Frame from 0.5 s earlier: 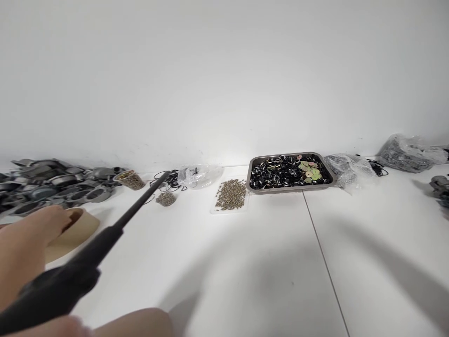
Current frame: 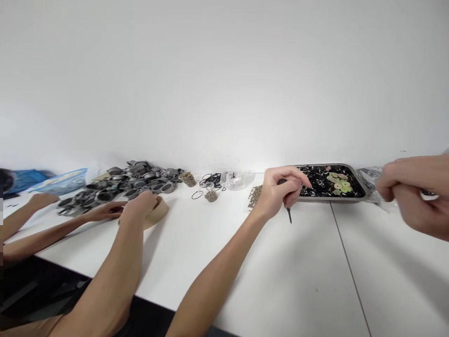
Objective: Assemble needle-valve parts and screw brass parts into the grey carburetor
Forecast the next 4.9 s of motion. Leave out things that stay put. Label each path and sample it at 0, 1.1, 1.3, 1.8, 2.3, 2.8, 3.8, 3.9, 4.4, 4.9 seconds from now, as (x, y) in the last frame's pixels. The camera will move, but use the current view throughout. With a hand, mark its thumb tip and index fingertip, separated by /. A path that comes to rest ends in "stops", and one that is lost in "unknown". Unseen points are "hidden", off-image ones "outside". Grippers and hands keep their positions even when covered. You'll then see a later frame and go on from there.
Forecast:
red-handled screwdriver: (287, 205) (293, 239) (281, 247) stops
left hand: (299, 185)/(306, 189) (290, 206)/(290, 209) stops

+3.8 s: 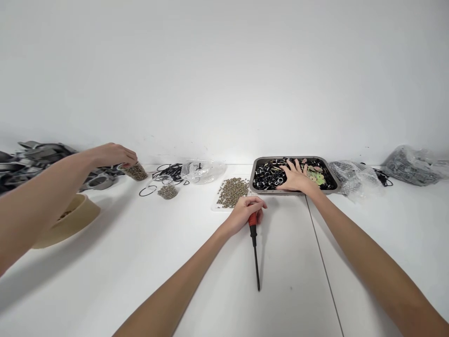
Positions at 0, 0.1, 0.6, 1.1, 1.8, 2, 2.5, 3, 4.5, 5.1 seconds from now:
handful of black and brass valve parts: hidden hidden hidden hidden hidden hidden hidden (286, 174) (301, 163) (308, 159)
right hand: (276, 188)/(280, 166) (276, 188)/(280, 166) (277, 187)/(282, 168) (279, 186)/(280, 169) (282, 185)/(281, 171) (283, 185)/(281, 171) (282, 186)/(280, 170) (283, 186)/(280, 171) (298, 170)/(294, 160) (304, 164)/(307, 154)

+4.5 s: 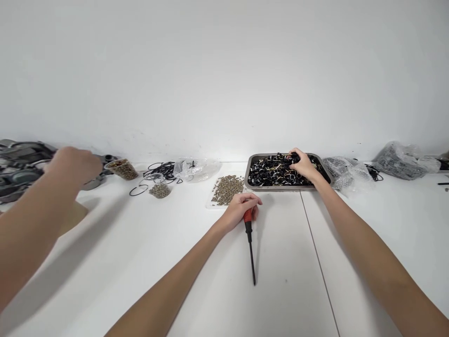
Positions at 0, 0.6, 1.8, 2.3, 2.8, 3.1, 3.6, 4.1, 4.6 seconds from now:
handful of black and brass valve parts: (296, 159) (303, 156) (307, 153) (304, 149) (281, 169) (284, 165) (283, 167) (280, 168) hidden
right hand: (293, 167)/(289, 157) (299, 160)/(301, 150) (306, 155)/(309, 146) (298, 159)/(297, 149) (292, 175)/(275, 169) (293, 170)/(276, 165) (292, 169)/(276, 165) (279, 172)/(273, 169) (283, 155)/(281, 156)

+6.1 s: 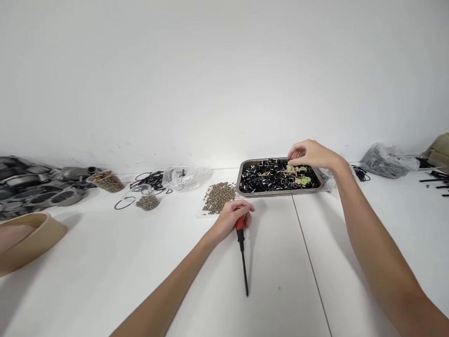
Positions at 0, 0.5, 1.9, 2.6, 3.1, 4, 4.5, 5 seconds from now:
red-handled screwdriver: (243, 253) (242, 253) (266, 239) stops
round black valve cap: hidden hidden hidden (247, 200) (247, 203) (249, 206) stops
brass valve needle: hidden hidden hidden hidden hidden hidden (283, 164) (253, 200)
left hand: (253, 207)/(253, 212) (253, 207)/(252, 212) (250, 209)/(254, 211) (249, 206)/(248, 197) (249, 205)/(249, 196) (251, 207)/(252, 199) (251, 209)/(251, 199) (253, 211)/(250, 202)
right hand: (289, 165)/(289, 162) (270, 223)/(269, 216) (295, 185)/(293, 180) (249, 207)/(247, 200) (266, 178)/(262, 176) (296, 175)/(290, 175) (287, 166)/(283, 165) (254, 193)/(251, 195)

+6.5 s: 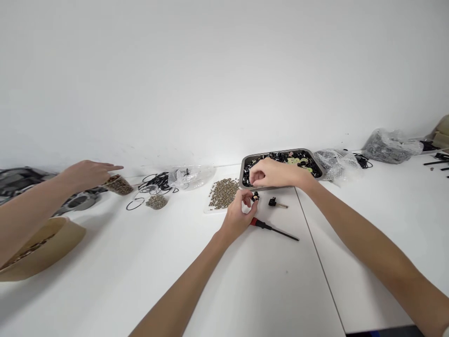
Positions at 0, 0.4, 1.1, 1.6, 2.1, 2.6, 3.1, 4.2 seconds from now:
right hand: (258, 185)/(256, 188) (279, 164)/(274, 166) (292, 172)/(287, 168) (305, 164)/(305, 167) (285, 180)/(279, 175) (283, 179)/(277, 173) (284, 178)/(271, 176) (284, 179)/(276, 179)

